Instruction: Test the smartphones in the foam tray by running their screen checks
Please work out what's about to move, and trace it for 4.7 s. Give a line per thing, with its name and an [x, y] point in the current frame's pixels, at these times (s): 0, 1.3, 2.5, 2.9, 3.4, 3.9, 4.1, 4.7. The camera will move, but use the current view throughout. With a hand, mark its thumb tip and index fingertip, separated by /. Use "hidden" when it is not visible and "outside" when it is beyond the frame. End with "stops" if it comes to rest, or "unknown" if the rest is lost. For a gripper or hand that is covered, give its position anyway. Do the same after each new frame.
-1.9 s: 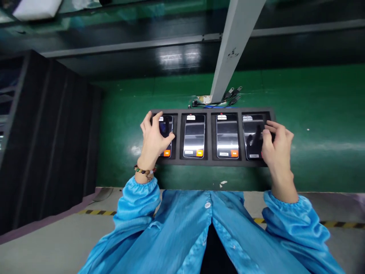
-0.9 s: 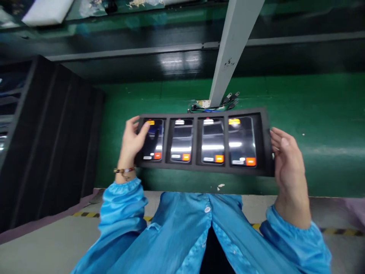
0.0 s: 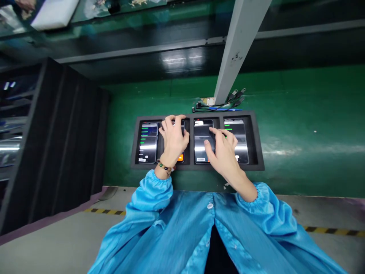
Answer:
left hand: [183, 132]/[185, 118] [157, 139]/[161, 135] [214, 135]/[219, 131] [185, 130]/[190, 122] [183, 151]/[188, 144] [176, 153]/[180, 145] [154, 143]/[157, 134] [154, 139]/[156, 131]
right hand: [207, 142]/[208, 130] [269, 145]/[260, 136] [271, 157]/[262, 147] [250, 159]/[241, 150] [230, 155]/[220, 148] [203, 146]/[196, 138] [201, 144]/[194, 135] [200, 159]/[190, 152]

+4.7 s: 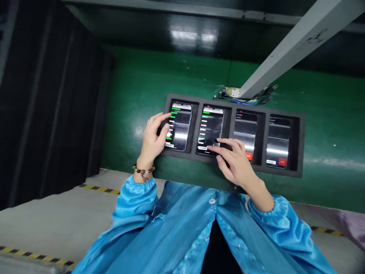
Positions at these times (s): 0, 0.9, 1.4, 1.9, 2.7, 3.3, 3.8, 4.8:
black foam tray with four phones: [231, 134] [231, 134] [238, 137] [238, 132] stops
left hand: [168, 125]/[170, 115] [174, 129]/[170, 116] [176, 127]/[171, 114] [182, 117]/[179, 105] [180, 111]/[176, 100] [179, 112]/[177, 103] [179, 112]/[178, 104] [187, 119]/[181, 102]
right hand: [219, 156]/[208, 147] [229, 150]/[222, 136] [298, 144]/[297, 131] [307, 143]/[311, 131] [309, 153]/[294, 147] [273, 148]/[264, 138] [269, 150]/[260, 140] [236, 143]/[228, 131]

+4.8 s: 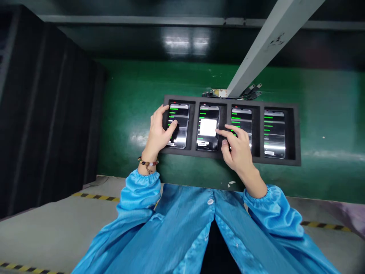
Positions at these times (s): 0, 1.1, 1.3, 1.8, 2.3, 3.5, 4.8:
left hand: [176, 122]/[170, 107] [176, 123]/[173, 108] [174, 121]/[175, 117] [187, 127]/[191, 119] [230, 135]/[236, 130] [166, 126]/[166, 114] [169, 121]/[164, 111]
right hand: [225, 142]/[215, 131] [301, 148]/[294, 137] [293, 148]/[279, 139] [294, 146]/[282, 136] [293, 154]/[282, 143] [223, 147]/[213, 137] [300, 141]/[298, 128]

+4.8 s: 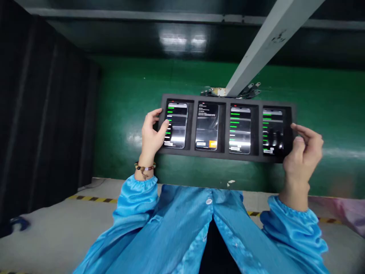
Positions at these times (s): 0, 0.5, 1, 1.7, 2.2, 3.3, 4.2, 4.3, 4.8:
black foam tray with four phones: [226, 128] [224, 128] [225, 128] [225, 128] [225, 128] [225, 128] [226, 129] [226, 130] [248, 139]
left hand: [167, 121]/[162, 110] [164, 120]/[164, 111] [166, 120]/[169, 115] [210, 127]/[216, 122] [232, 128]/[238, 123] [162, 123]/[167, 115] [162, 121]/[160, 112] [162, 119]/[160, 114] [192, 133]/[187, 143]
right hand: [298, 140]/[296, 126] [299, 139]/[291, 129] [293, 141]/[278, 134] [296, 152]/[287, 140] [289, 152]/[280, 141] [220, 137]/[213, 123] [286, 132]/[290, 120] [292, 133]/[295, 127] [334, 121]/[334, 118]

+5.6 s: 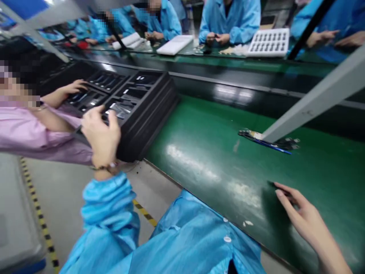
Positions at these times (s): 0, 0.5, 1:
black foam tray with four phones: [130, 97] [143, 105] [156, 113]
right hand: [278, 195]/[275, 187] [189, 174]/[190, 165] [160, 140]/[167, 134]

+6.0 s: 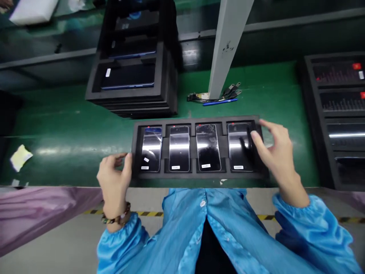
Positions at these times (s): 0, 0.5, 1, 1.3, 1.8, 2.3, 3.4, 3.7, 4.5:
blue pen: [220, 102] [220, 102] [220, 102] [220, 102] [217, 104] [212, 128] [268, 166] [286, 178] [281, 184]
blue pen cap: [208, 104] [208, 104] [208, 104] [208, 104] [209, 105] [203, 130] [200, 165] [244, 189] [245, 184]
left hand: [133, 156]/[131, 155] [162, 146]/[156, 133] [159, 148]/[157, 136] [162, 144]/[160, 134] [140, 148]/[136, 143] [161, 151]/[164, 144] [199, 169]/[196, 171] [245, 194]/[238, 185] [244, 190]/[236, 181]
right hand: [250, 136]/[257, 121] [228, 151]/[242, 135] [229, 147]/[233, 133] [232, 140]/[236, 130] [212, 107]/[214, 103] [206, 131]/[206, 126] unknown

